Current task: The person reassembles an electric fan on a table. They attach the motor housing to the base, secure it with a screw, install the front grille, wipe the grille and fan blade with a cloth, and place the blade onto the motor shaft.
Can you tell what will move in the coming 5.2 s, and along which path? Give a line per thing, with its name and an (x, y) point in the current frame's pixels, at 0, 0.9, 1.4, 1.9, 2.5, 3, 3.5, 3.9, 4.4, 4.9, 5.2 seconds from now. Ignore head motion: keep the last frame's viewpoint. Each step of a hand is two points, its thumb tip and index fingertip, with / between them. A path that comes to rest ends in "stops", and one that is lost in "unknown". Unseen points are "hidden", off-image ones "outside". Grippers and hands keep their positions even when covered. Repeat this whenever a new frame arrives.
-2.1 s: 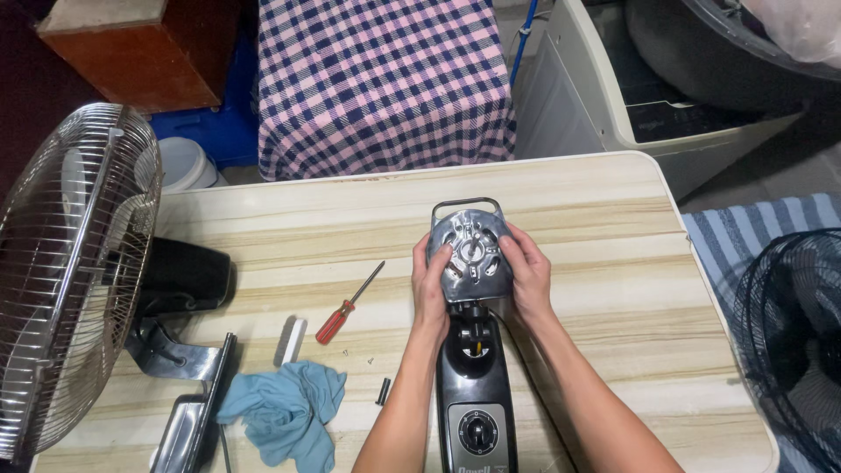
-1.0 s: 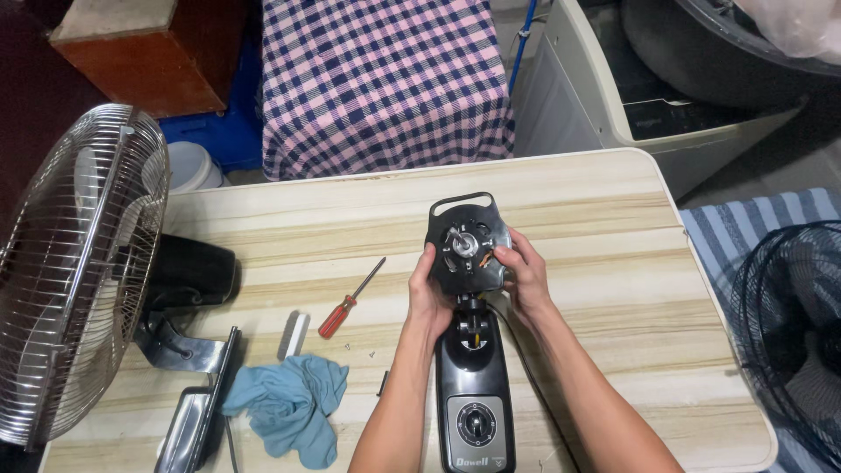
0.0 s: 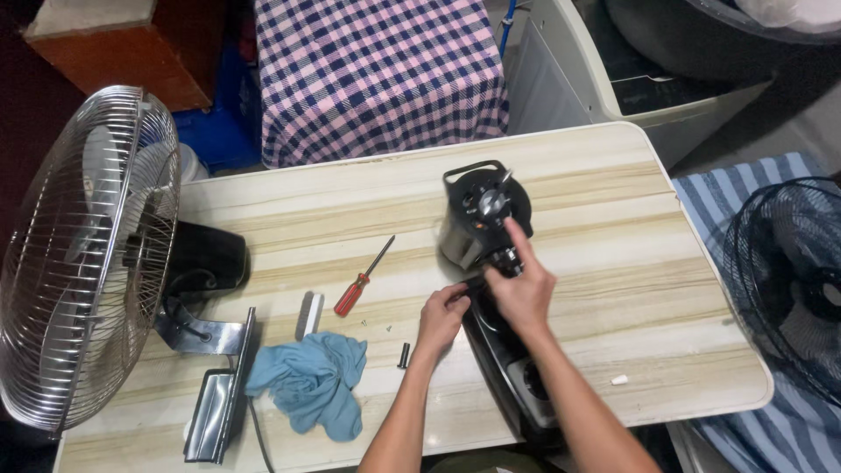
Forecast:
black fan body with motor housing: (499, 289) (571, 311) (602, 303) (573, 294) (504, 309) (502, 309) (513, 307) (496, 302) (486, 305) (503, 308) (508, 313)
left hand: (466, 300)/(460, 287) (571, 274)/(508, 203) (576, 270)/(575, 262) (515, 229)/(506, 219) (450, 245)/(471, 243) (454, 268)/(457, 261) (493, 328)/(457, 295) (508, 312)/(481, 268) (504, 315)/(473, 280) (520, 321)/(482, 289) (499, 303)/(483, 287)
right hand: (490, 271)/(512, 223) (595, 235)/(560, 223) (583, 271)/(548, 259) (595, 232)/(600, 220) (480, 287)/(524, 252) (489, 291)/(519, 256) (524, 263)/(540, 232) (512, 288)/(524, 253) (559, 341)/(560, 329) (521, 325)/(547, 263) (519, 260)/(548, 218)

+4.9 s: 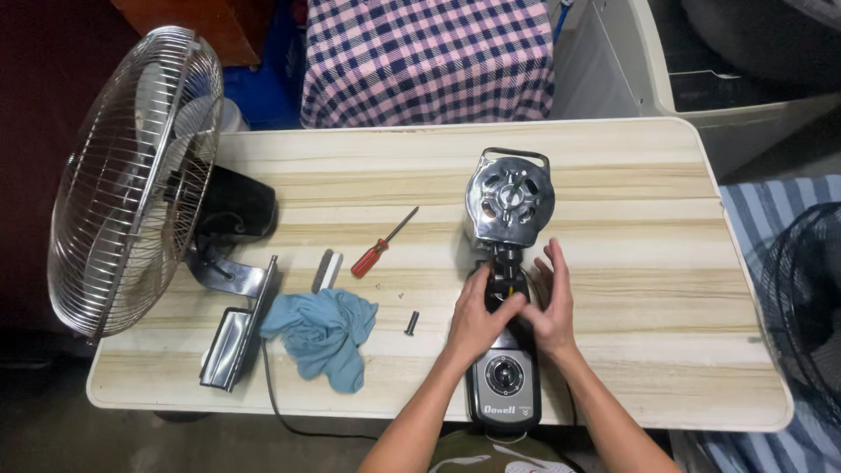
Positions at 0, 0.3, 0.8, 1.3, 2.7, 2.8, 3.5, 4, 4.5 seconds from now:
left hand: (520, 301)/(487, 265) (501, 280)/(490, 264) (484, 197)/(483, 180) (483, 202)/(475, 190) (476, 190)/(481, 174) (478, 191)/(482, 175) (481, 199)/(485, 184) (442, 198)/(445, 185) (376, 289)/(377, 286)
right hand: (521, 304)/(557, 246) (527, 239)/(564, 200) (541, 228)/(547, 199) (547, 233)/(530, 205) (551, 205)/(524, 194) (545, 207)/(517, 201) (542, 204)/(522, 193) (545, 204)/(520, 203) (549, 193)/(539, 172)

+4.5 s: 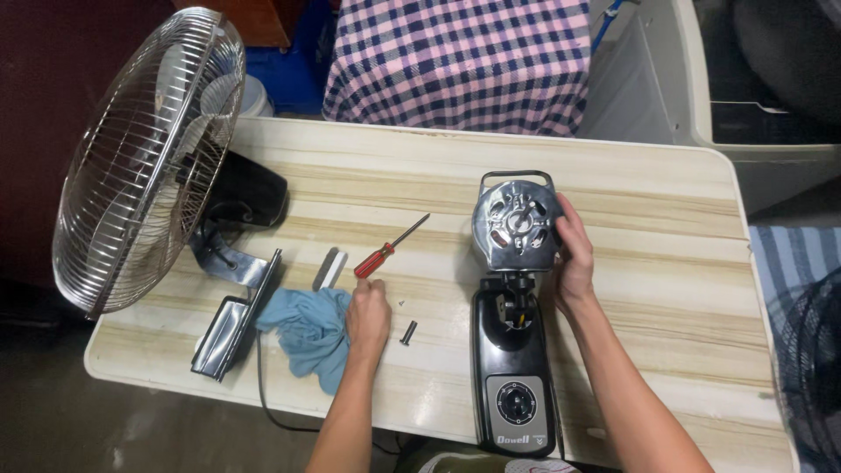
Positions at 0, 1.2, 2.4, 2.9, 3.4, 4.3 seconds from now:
small silver screw: hidden (459, 211) hidden hidden hidden (503, 218)
left hand: (376, 294)/(378, 291) (468, 204)/(471, 207) (495, 228)/(498, 221) (487, 224)/(491, 224) (494, 222)/(498, 221) (490, 232)/(500, 220)
right hand: (563, 221)/(556, 196) (553, 223)/(530, 205) (552, 219)/(529, 202) (552, 219)/(528, 198) (550, 219)/(526, 202) (544, 218)/(548, 190)

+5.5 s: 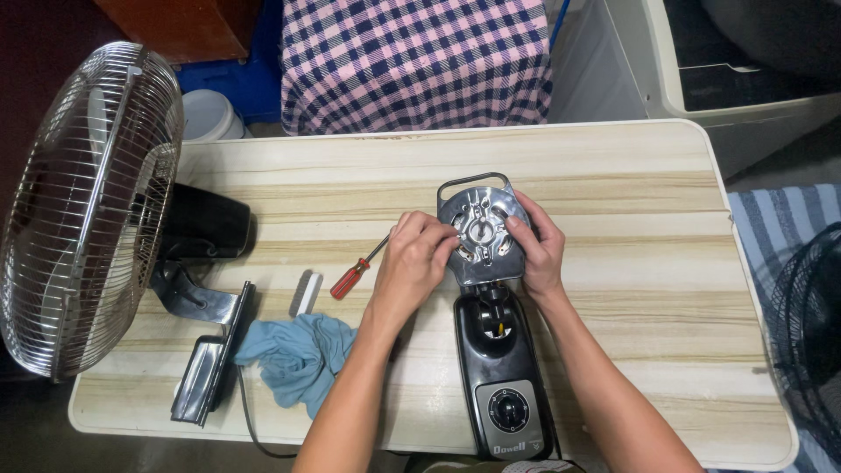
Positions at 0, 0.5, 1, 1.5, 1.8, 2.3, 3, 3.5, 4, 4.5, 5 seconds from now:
left hand: (458, 241)/(456, 231) (455, 239)/(457, 230) (460, 245)/(463, 234) (455, 240)/(459, 230) (457, 244)/(462, 232) (458, 241)/(458, 230) (458, 244)/(459, 226) (463, 244)/(461, 225) (460, 242)/(461, 229) (458, 242)/(456, 235) (388, 233)/(389, 215)

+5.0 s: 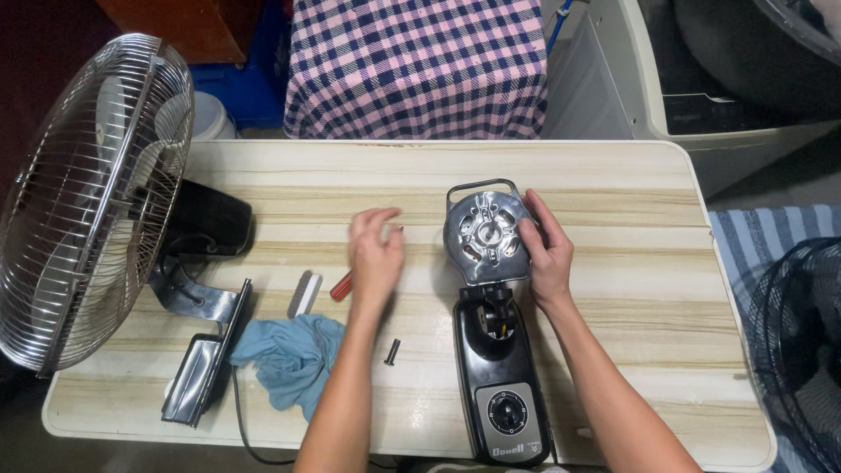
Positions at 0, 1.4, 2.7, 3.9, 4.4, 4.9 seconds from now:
red-handled screwdriver: (347, 282) (411, 239) (471, 198) (470, 199) (445, 201) (452, 209)
left hand: (394, 231)/(396, 214) (400, 228)/(378, 210) (471, 191)/(470, 160) (484, 194)/(468, 172) (463, 188)/(447, 160) (431, 177)/(448, 190)
right hand: (524, 222)/(528, 194) (464, 244)/(480, 219) stops

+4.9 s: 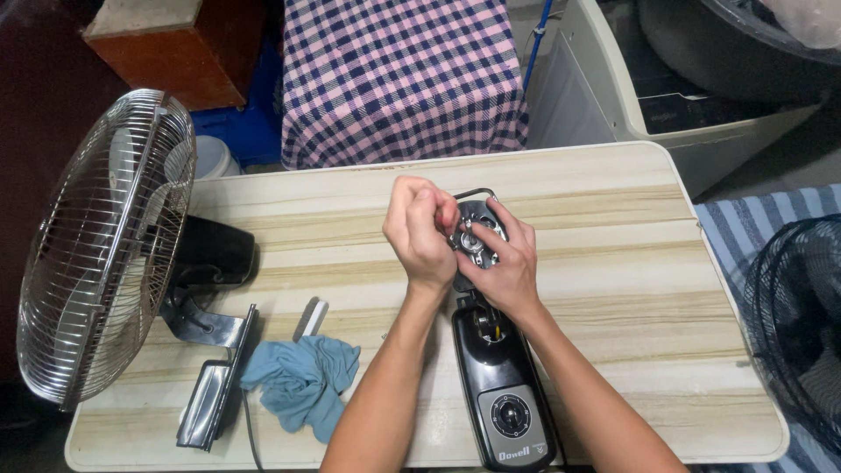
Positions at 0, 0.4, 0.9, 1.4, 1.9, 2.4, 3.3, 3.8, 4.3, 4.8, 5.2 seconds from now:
red-handled screwdriver: (440, 217) (405, 220) (351, 312) (318, 325) (316, 320) (338, 311) (412, 284) (481, 199) (490, 183) (524, 185) (525, 176)
small silver screw: hidden hidden (383, 335) (389, 333) (404, 320) (434, 309) (483, 291) hidden hidden hidden hidden
left hand: (419, 190)/(436, 201) (414, 197)/(415, 199) (325, 244)/(332, 255) (272, 298)/(285, 303) (250, 296)/(269, 305) (262, 282)/(282, 290) (328, 248)/(349, 255) (513, 179)/(496, 175) (518, 167)/(502, 163) (553, 174)/(537, 166) (561, 172)/(542, 156)
right hand: (461, 258)/(472, 226) (459, 257)/(467, 223) (410, 345)/(405, 335) (392, 330)/(391, 326) (410, 324)/(408, 317) (442, 314)/(436, 305) (497, 301)/(495, 285) (504, 244)/(510, 217) (503, 242)/(506, 214) (503, 244)/(508, 219) (498, 246)/(501, 220)

